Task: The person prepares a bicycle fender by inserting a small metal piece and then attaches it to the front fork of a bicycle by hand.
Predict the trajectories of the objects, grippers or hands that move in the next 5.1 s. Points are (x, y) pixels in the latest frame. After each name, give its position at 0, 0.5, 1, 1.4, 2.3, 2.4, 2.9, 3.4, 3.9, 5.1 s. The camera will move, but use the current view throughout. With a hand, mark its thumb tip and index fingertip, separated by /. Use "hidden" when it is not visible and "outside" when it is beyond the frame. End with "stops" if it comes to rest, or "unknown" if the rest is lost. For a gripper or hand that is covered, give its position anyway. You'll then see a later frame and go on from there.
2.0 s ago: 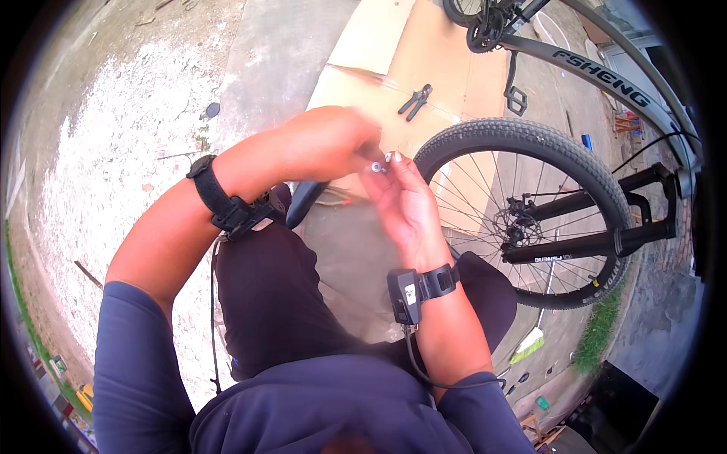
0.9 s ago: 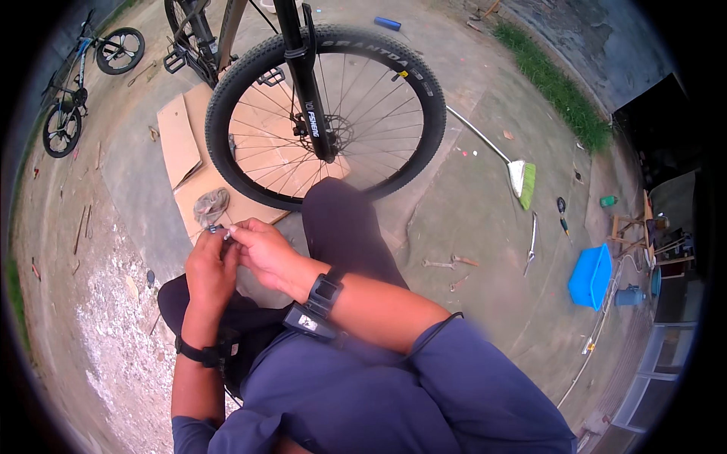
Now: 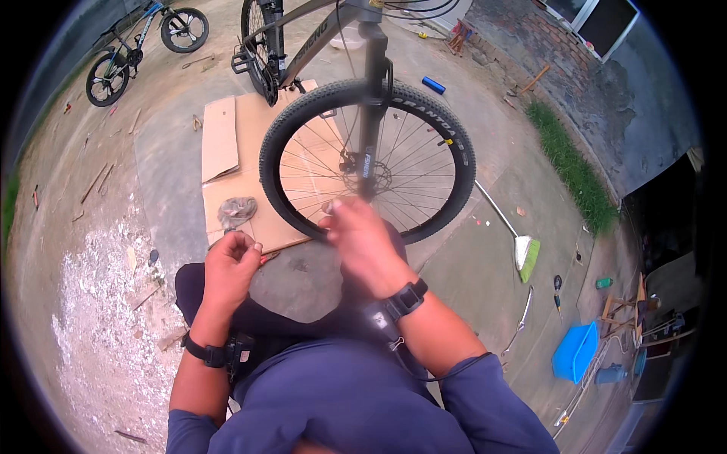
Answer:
small silver bolt: (331, 209) (417, 81) (403, 69) (398, 68) (388, 67) (388, 67) (382, 65) (389, 68) (388, 71) hidden
left hand: (259, 246)/(254, 249) (247, 220)/(247, 223) (249, 223)/(248, 225) (249, 224)/(248, 226) (270, 220)/(269, 221) (272, 218)/(270, 220) (278, 219)/(276, 219) (282, 220)/(280, 221) (285, 219)/(283, 221) (240, 198)/(242, 203)
right hand: (339, 199)/(337, 199) (428, 78)/(428, 75) (409, 66)/(409, 62) (405, 65)/(401, 64) (396, 71)/(391, 70) (395, 70)/(391, 68) (389, 67)/(386, 64) (400, 75)/(391, 70) (400, 79)/(389, 70) (243, 193)/(237, 186)

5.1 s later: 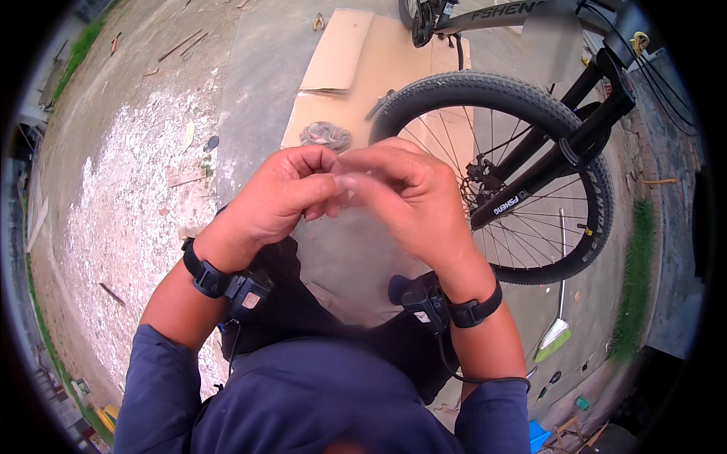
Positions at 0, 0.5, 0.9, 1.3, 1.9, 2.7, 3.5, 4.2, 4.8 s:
black plastic bicycle fender: (297, 190) (297, 190) (297, 190) (302, 195) (304, 179) (367, 138) (467, 84) (516, 68) (500, 55)
left hand: (345, 178)/(343, 182) (259, 126)/(262, 133) (266, 172)/(267, 175) (280, 169)/(282, 172) (278, 151)/(278, 153) (289, 227)/(300, 225) (421, 76)/(418, 107) (505, 73)/(495, 101) (517, 71)/(513, 101)
right hand: (354, 181)/(349, 162) (299, 125)/(298, 121) (331, 167)/(328, 166) (329, 169)/(329, 168) (330, 151)/(333, 147) (495, 152)/(497, 148) (607, 204)/(601, 190) (616, 152)/(605, 144) (626, 166)/(616, 158)

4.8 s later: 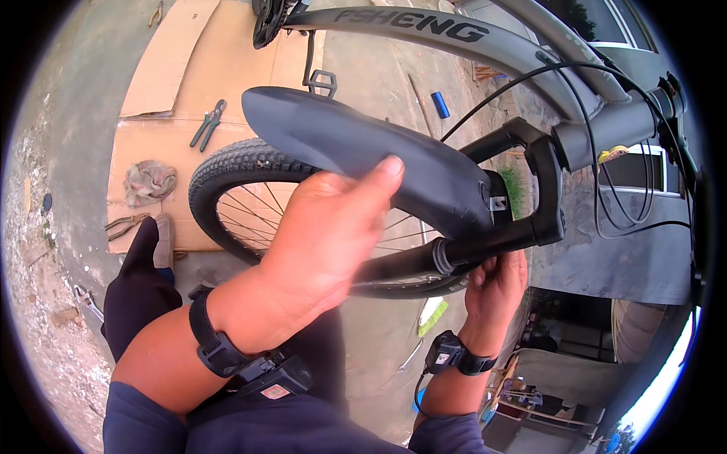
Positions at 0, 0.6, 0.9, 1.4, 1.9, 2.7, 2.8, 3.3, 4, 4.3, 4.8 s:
black plastic bicycle fender: (373, 150) (371, 144) (377, 150) (383, 156) (379, 164) (380, 168) (379, 169) (381, 169) (387, 171) (386, 171) (381, 169)
left hand: (393, 157)/(379, 213) (397, 161)/(387, 210) (391, 165)/(380, 216) (388, 161)/(368, 222) (382, 171)/(387, 217) (381, 177)/(388, 220) (382, 178)/(388, 221) (381, 176)/(388, 218) (376, 181)/(382, 219) (375, 182)/(378, 218) (378, 186)/(380, 222)
right hand: (514, 238)/(502, 222) (522, 242)/(511, 224) (524, 240)/(507, 238) (519, 232)/(512, 210) (515, 227)/(510, 204) (517, 221)/(511, 203) (522, 217)/(510, 205) (511, 195)/(513, 211) (509, 191)/(513, 210) (508, 189)/(511, 207) (512, 184)/(512, 207)

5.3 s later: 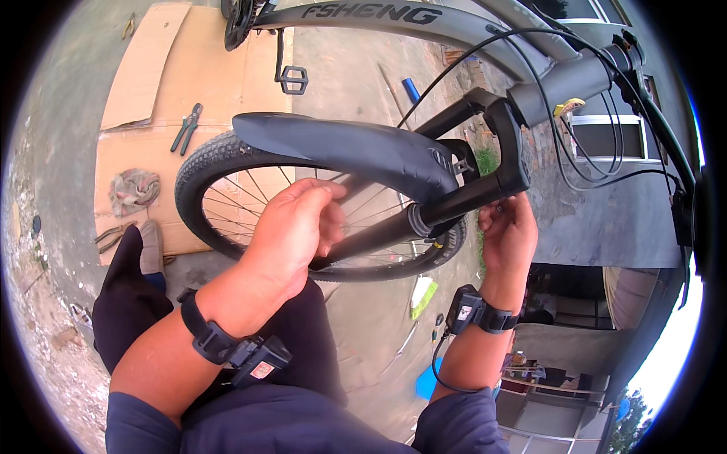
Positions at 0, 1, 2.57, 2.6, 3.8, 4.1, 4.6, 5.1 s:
small silver nut: hidden (407, 367) (359, 389) (358, 389) (336, 374) (334, 373) (358, 338) (369, 278)
left hand: (331, 193)/(341, 199) (326, 397)/(335, 372) (352, 396)/(358, 382) (351, 396)/(357, 383) (331, 388)/(332, 383) (332, 388)/(337, 379) (349, 359)/(350, 353) (358, 293)/(359, 289)
right hand: (511, 195)/(500, 183) (413, 375)/(394, 351) (368, 386)/(362, 381) (368, 388)/(362, 383) (343, 370)/(340, 360) (346, 367)/(338, 352) (366, 337)/(335, 327) (379, 275)/(349, 285)

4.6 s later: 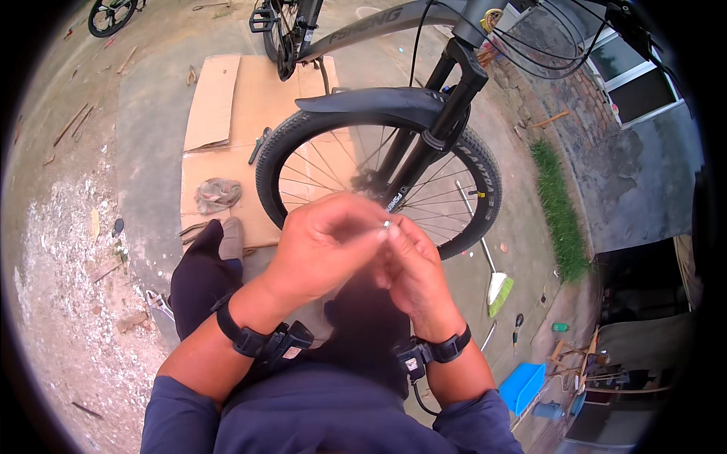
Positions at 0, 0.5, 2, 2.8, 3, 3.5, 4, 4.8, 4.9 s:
small silver nut: (386, 224) (395, 184) hidden hidden hidden hidden hidden hidden hidden
left hand: (377, 237)/(377, 231) (385, 192)/(386, 188) (449, 106)/(447, 105) (453, 106)/(450, 103) stops
right hand: (393, 224)/(372, 229) (403, 182)/(384, 199) (487, 121)/(485, 110) (481, 126)/(485, 114) stops

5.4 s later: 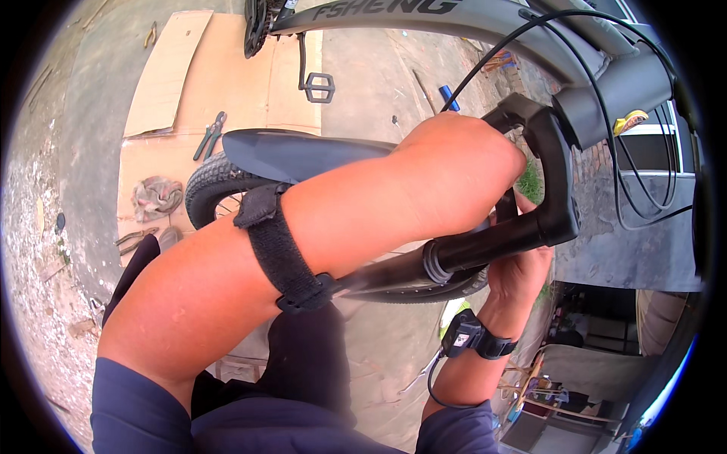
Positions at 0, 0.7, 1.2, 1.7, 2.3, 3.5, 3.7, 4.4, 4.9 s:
left hand: (487, 191)/(489, 187) (480, 192)/(491, 189) (484, 192)/(492, 190) (479, 194)/(490, 190) (476, 162)/(485, 160) (481, 201)/(469, 195) (477, 202)/(468, 196) (485, 212)/(464, 193) (475, 190)/(458, 178)
right hand: (520, 225)/(518, 196) (536, 238)/(521, 200) (523, 212)/(521, 197) (506, 201)/(516, 188) (514, 198)/(519, 190) (512, 216)/(514, 204) (511, 214)/(514, 206) (509, 210)/(509, 205) (508, 203)/(503, 196)

